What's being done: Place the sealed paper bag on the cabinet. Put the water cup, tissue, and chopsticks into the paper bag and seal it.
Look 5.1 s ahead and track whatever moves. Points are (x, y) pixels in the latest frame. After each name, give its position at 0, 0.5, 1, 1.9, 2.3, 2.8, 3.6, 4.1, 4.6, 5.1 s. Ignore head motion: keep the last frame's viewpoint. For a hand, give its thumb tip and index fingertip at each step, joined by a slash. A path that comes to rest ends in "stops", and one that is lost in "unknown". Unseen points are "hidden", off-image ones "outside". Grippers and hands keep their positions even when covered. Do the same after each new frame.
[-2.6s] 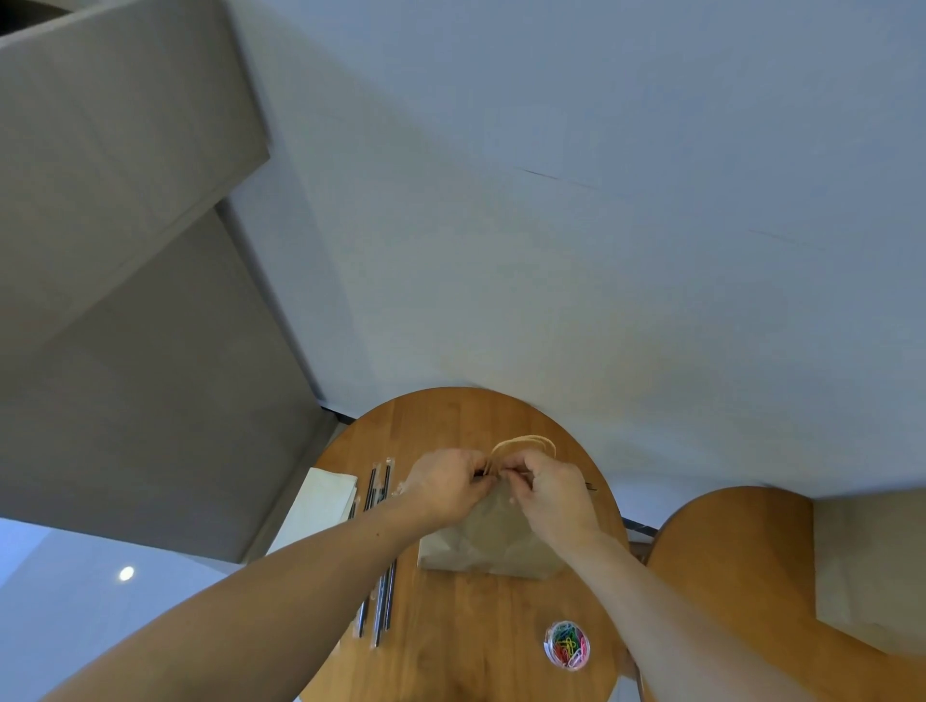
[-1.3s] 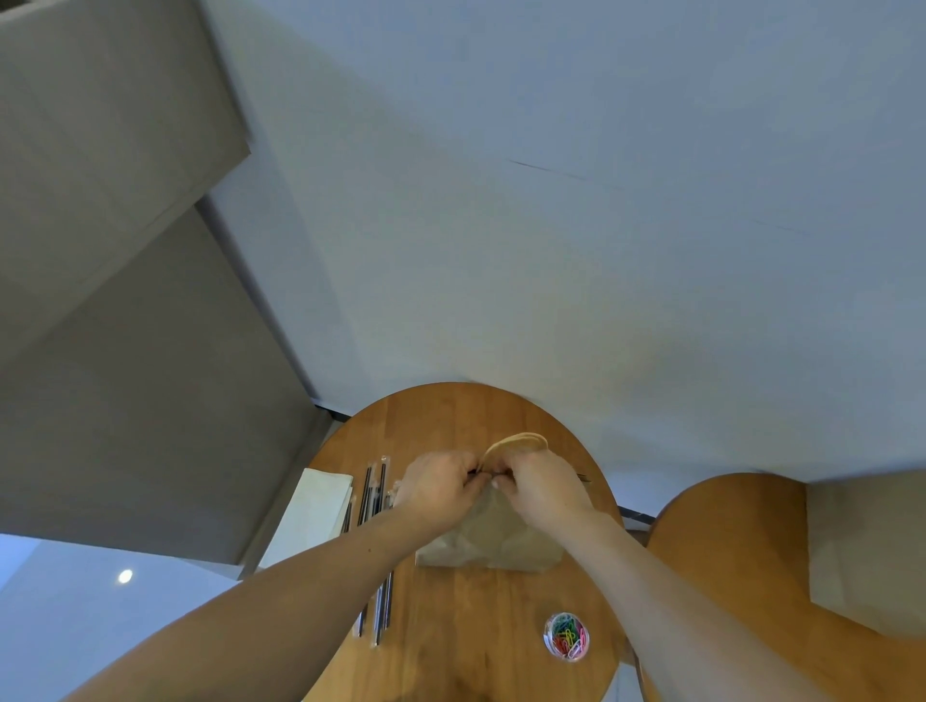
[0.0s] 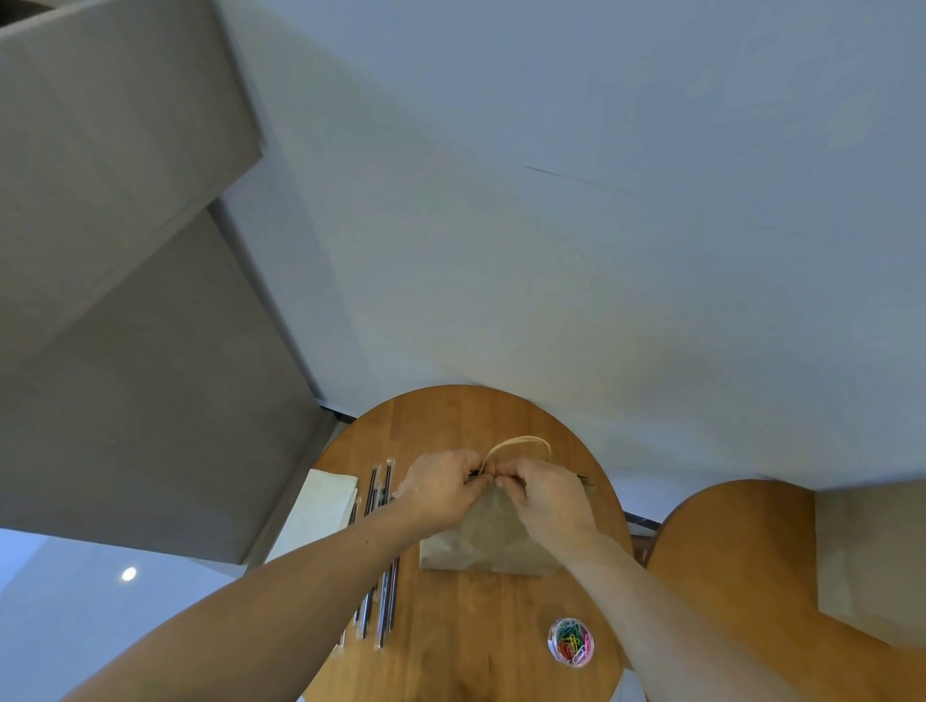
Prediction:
brown paper bag: (492, 533) (495, 535) (499, 528) (403, 474) (136, 273) hidden outside outside outside outside
blue paper clip: hidden hidden (503, 485) (395, 394) outside outside outside outside outside hidden
left hand: (486, 472)/(480, 486) (487, 475)/(486, 486) (449, 506)/(441, 446) (276, 426)/(286, 430) outside unknown
right hand: (499, 476)/(494, 471) (498, 477)/(501, 473) (559, 503)/(582, 468) (506, 430)/(512, 433) (327, 67)/(311, 76) unknown

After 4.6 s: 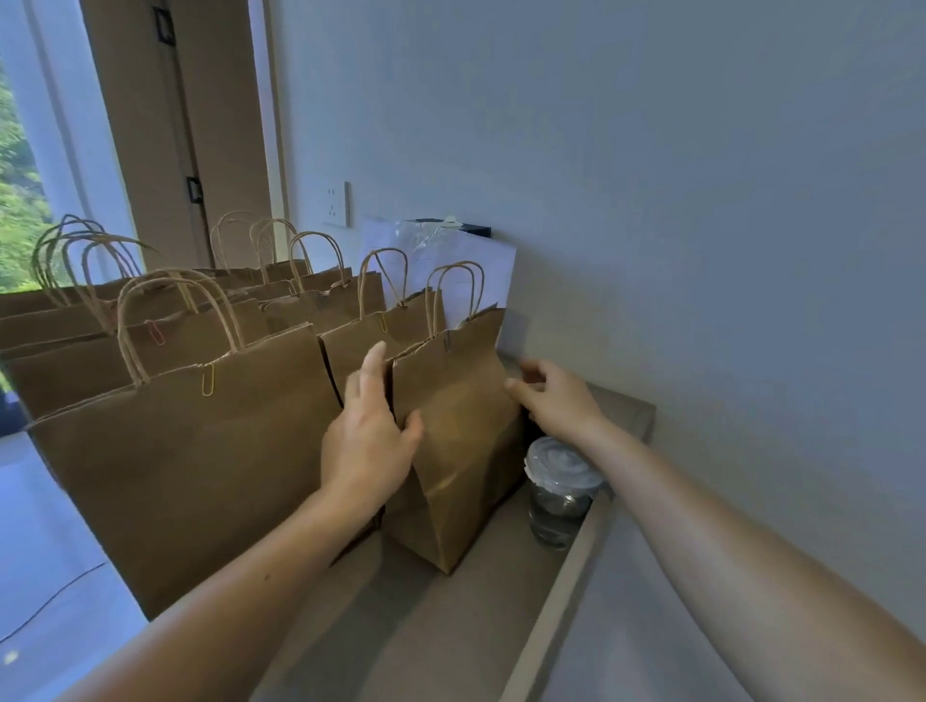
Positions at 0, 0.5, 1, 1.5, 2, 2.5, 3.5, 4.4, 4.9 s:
left hand: (415, 410)/(388, 347) (752, 604)/(687, 499) outside unknown
right hand: (503, 382)/(521, 367) (844, 618)/(835, 558) outside unknown

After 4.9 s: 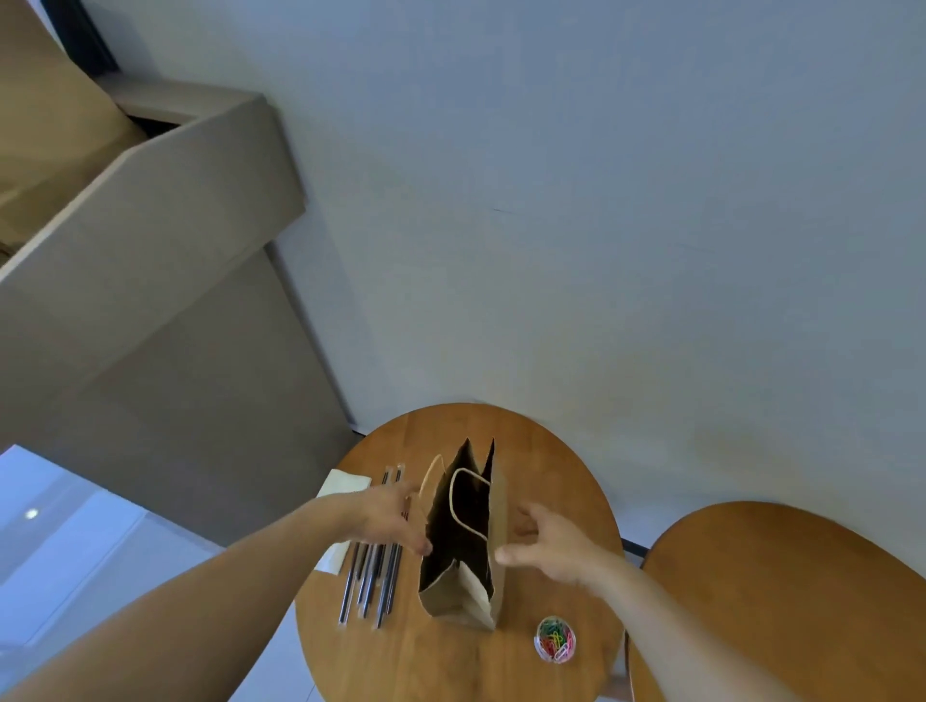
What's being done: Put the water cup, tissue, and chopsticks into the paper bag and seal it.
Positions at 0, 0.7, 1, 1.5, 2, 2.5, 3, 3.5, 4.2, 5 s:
brown paper bag: (463, 543) (445, 478) (445, 478) (445, 478) (445, 478) (445, 478) (445, 478) (445, 478) (472, 551) (479, 526)
clear lidded water cup: hidden (121, 157) (121, 157) (141, 187) (134, 198) (51, 51) (303, 175) (502, 405) (470, 453) (459, 531)
left hand: (437, 551)/(430, 489) (251, 258)/(250, 198) (60, 163)/(54, 107) (63, 187)/(66, 136) (55, 196)/(61, 150) (32, 133)/(39, 81) (277, 225)/(292, 171) (424, 460)/(432, 434) (427, 490)/(421, 513) (414, 483)/(409, 500)
right hand: (491, 554)/(515, 499) (328, 280)/(339, 245) (137, 166)/(159, 135) (103, 195)/(146, 151) (94, 216)/(136, 161) (42, 75)/outside (291, 195)/(331, 99) (484, 423)/(514, 347) (463, 480)/(481, 400) (460, 563)/(466, 493)

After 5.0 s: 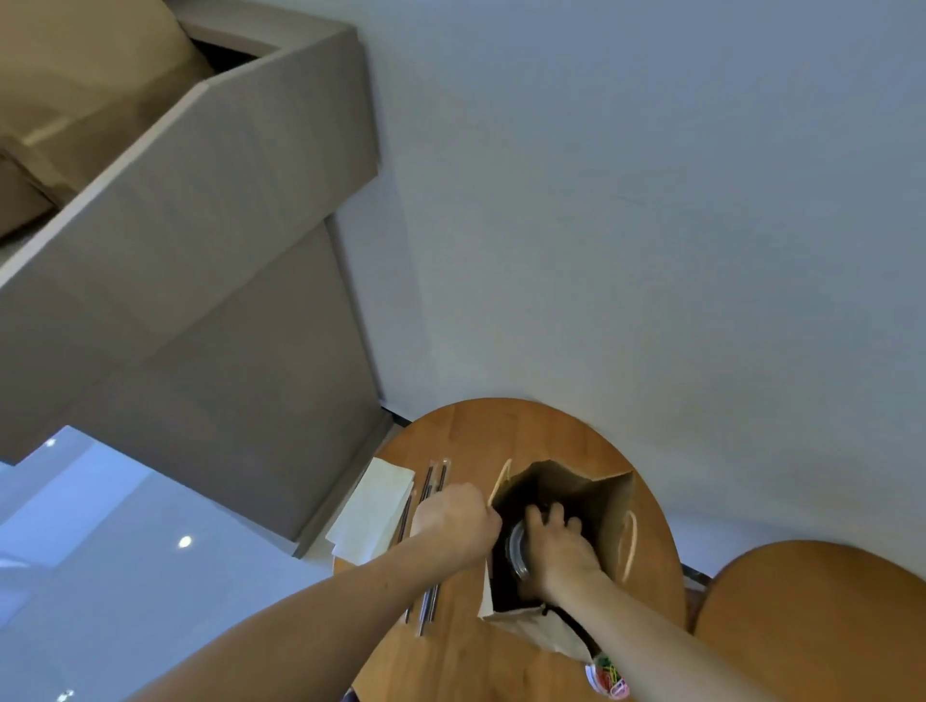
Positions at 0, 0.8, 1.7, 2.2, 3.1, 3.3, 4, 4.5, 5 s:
white tissue: hidden hidden (356, 515) (365, 499) (374, 501) (366, 510) (380, 506) (387, 491) (423, 427)
wrapped black chopsticks: hidden hidden (446, 555) (446, 555) (446, 555) (446, 555) (441, 560) (440, 539) (423, 447)
left hand: (487, 501)/(480, 519) (491, 500)/(481, 523) (366, 478)/(366, 461) (336, 497)/(342, 487) (340, 496)/(340, 485) (364, 487)/(354, 490) (381, 490)/(380, 492) (385, 472)/(387, 471) (424, 427)/(432, 426)
right hand: (521, 585)/(529, 507) (516, 575)/(511, 502) (399, 455)/(402, 465) (374, 527)/(381, 533) (375, 528)/(380, 526) (378, 526)/(383, 522) (438, 564)/(448, 561) (434, 542)/(440, 536) (418, 457)/(415, 461)

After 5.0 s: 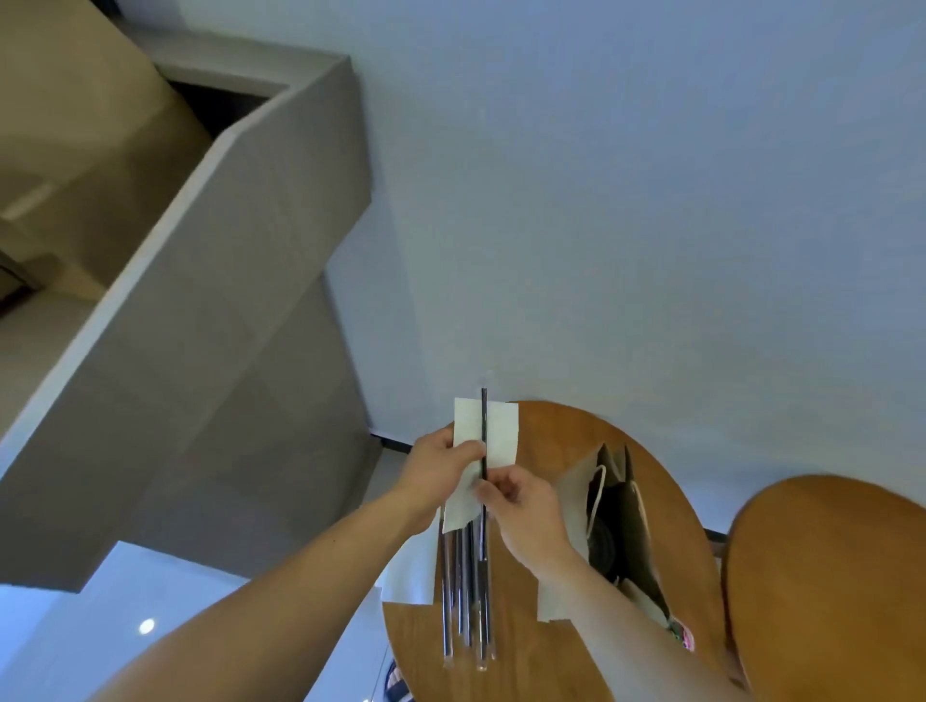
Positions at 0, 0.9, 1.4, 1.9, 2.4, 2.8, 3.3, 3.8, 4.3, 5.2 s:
brown paper bag: (611, 543) (611, 543) (611, 543) (618, 566) (610, 546) (606, 540) (600, 516) (612, 549) (623, 558) (610, 559)
white tissue: (485, 452) (621, 386) (672, 362) (617, 469) (580, 547) (570, 555) (579, 551) (594, 546) (594, 546) hidden
wrapped black chopsticks: (483, 470) (617, 385) (671, 363) (631, 474) (591, 542) (581, 545) (588, 543) (595, 540) (595, 540) hidden
left hand: (478, 450)/(488, 448) (630, 358)/(630, 356) (572, 467)/(565, 426) (579, 512)/(570, 535) (552, 506)/(553, 535) (550, 512)/(549, 536) (571, 503)/(568, 521) (590, 517)/(570, 492) (615, 526)/(607, 518) (602, 534)/(599, 568)
right hand: (476, 482)/(475, 487) (608, 394)/(618, 367) (667, 366)/(674, 364) (635, 470)/(633, 466) (598, 534)/(591, 539) (584, 532)/(584, 532) (586, 486)/(590, 464) (650, 482)/(673, 461) (662, 491)/(652, 485) (642, 526)/(627, 500)

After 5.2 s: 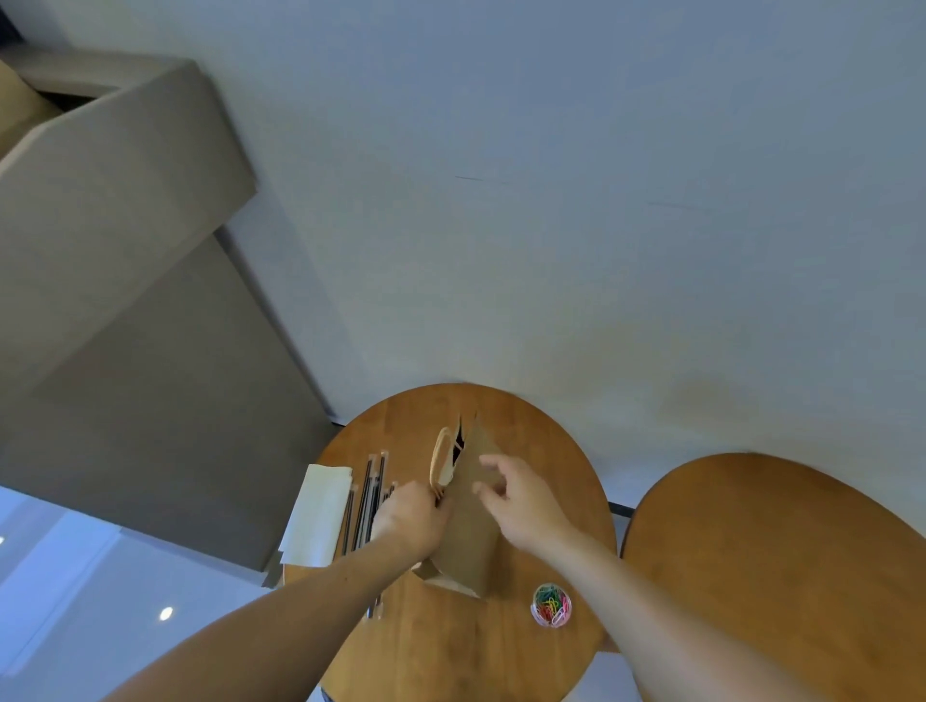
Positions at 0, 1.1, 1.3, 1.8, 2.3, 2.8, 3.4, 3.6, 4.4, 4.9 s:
brown paper bag: (463, 518) (466, 502) (471, 497) (476, 493) (478, 493) (477, 491) (475, 493) (473, 491) (440, 498) (438, 500)
small colored paper clip: hidden hidden hidden hidden hidden hidden hidden (513, 547) (452, 452) hidden
left hand: (447, 492)/(438, 523) (444, 458)/(431, 471) (445, 460)/(443, 466) (445, 465)/(451, 467) (446, 464)/(452, 466) (445, 462)/(452, 462) (446, 461)/(452, 463) (445, 458)/(449, 461) (442, 456)/(439, 465) (439, 455)/(428, 468)
right hand: (471, 481)/(473, 460) (556, 466)/(550, 459) (562, 545)/(551, 553) (550, 594)/(559, 601) (548, 595)/(552, 606) (541, 594)/(549, 594) (544, 599)/(538, 597) (508, 553)/(505, 543) (452, 451)/(444, 442) (450, 445)/(447, 442)

